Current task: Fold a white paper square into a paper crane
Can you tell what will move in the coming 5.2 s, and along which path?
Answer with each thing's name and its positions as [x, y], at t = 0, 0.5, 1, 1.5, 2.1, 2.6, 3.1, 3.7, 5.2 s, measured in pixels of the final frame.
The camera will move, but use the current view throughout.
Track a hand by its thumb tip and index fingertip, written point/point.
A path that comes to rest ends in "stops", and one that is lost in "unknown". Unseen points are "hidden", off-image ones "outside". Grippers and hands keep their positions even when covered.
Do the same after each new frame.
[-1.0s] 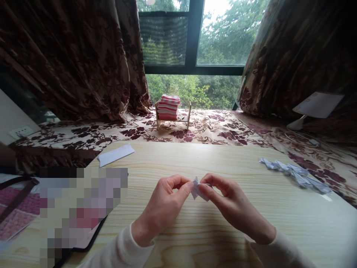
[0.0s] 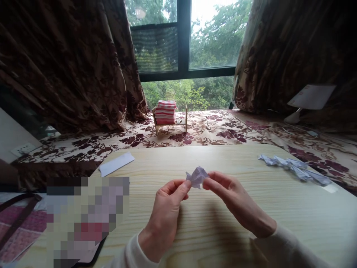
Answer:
folded white paper crane: [197, 177] [190, 175] [201, 180] [203, 182] [203, 186] [202, 189] [200, 187] [199, 184] [202, 203]
left hand: [192, 182]/[191, 185] [195, 183]/[191, 190] [204, 192]/[198, 201] [203, 191]/[201, 201] [200, 193]/[201, 199] [203, 195]/[206, 206] [197, 191]/[201, 203] [194, 190]/[197, 200] [199, 197]/[203, 210]
right hand: [204, 177]/[198, 181] [203, 176]/[203, 181] [197, 185]/[195, 183] [201, 180]/[197, 184] [205, 177]/[201, 181] [204, 178]/[205, 189] [204, 182]/[200, 181] [204, 183]/[201, 179] [198, 191]/[201, 201]

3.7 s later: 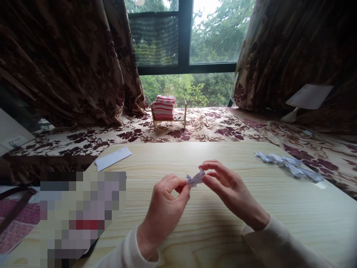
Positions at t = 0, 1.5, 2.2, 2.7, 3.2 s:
folded white paper crane: [196, 179] [198, 197] [192, 172] [195, 173] [196, 174]
left hand: [191, 185]/[193, 194] [195, 191]/[198, 204] [186, 176]/[188, 179] [190, 177]/[189, 188] [194, 181]/[197, 187]
right hand: [201, 177]/[198, 173] [194, 185]/[198, 195] [194, 181]/[192, 192] [189, 186]/[188, 194] [189, 185]/[189, 197]

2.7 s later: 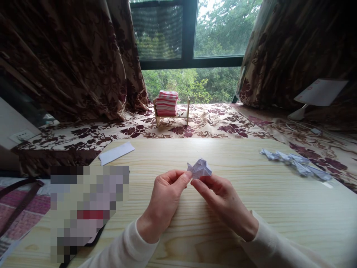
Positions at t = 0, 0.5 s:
left hand: [193, 173]/[193, 184] [198, 177]/[200, 183]

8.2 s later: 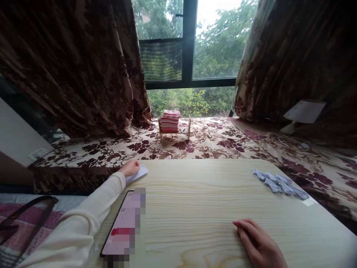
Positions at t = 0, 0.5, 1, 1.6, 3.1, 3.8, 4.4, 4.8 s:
white paper square: [138, 173] [140, 170] [144, 166] [216, 232] [209, 260] [211, 258] [212, 260] [214, 262]

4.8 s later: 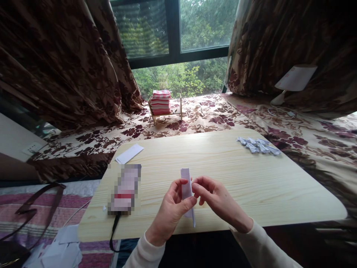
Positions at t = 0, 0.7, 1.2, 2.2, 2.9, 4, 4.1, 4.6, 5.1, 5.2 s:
white paper square: [187, 194] [186, 195] [187, 193] [189, 196] [182, 192] [198, 176] [199, 178] [197, 183] [194, 187] [194, 187]
left hand: [196, 196]/[189, 182] [190, 190]/[189, 182] [192, 193]/[188, 182] [193, 193]/[187, 183] [179, 184]/[176, 179] [196, 198]/[198, 188] [195, 196]/[200, 190] [196, 197]/[198, 189] [192, 193]/[201, 194] [193, 193]/[201, 195]
right hand: [192, 184]/[191, 191] [189, 187]/[188, 192] [190, 187]/[189, 192] [191, 190]/[190, 194] [191, 209]/[191, 208] [196, 193]/[196, 200] [197, 194]/[197, 201] [195, 191]/[196, 191] stops

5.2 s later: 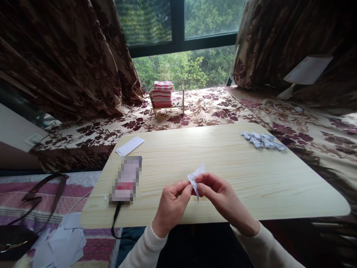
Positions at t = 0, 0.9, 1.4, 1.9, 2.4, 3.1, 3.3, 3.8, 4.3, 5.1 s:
white paper square: [196, 179] [190, 180] [199, 188] [191, 194] [193, 197] [203, 192] [202, 184] [192, 180] [209, 170] [202, 190]
white paper square: hidden hidden hidden [190, 194] [192, 196] [196, 199] [195, 190] [170, 175] [151, 163] [123, 147]
left hand: [195, 185]/[202, 188] [184, 178]/[188, 183] [185, 178]/[182, 172] [186, 178]/[182, 178] [190, 180]/[187, 184] [193, 183]/[190, 189] [195, 181]/[190, 179] [168, 160]/[172, 170] unknown
right hand: [195, 184]/[194, 184] [197, 200]/[190, 183] [204, 179]/[201, 181] [200, 181]/[196, 188] [198, 180]/[195, 189] [206, 169]/[209, 185] [204, 170]/[205, 184] [199, 161]/[197, 171] [222, 158]/[217, 164] [215, 205]/[211, 193]

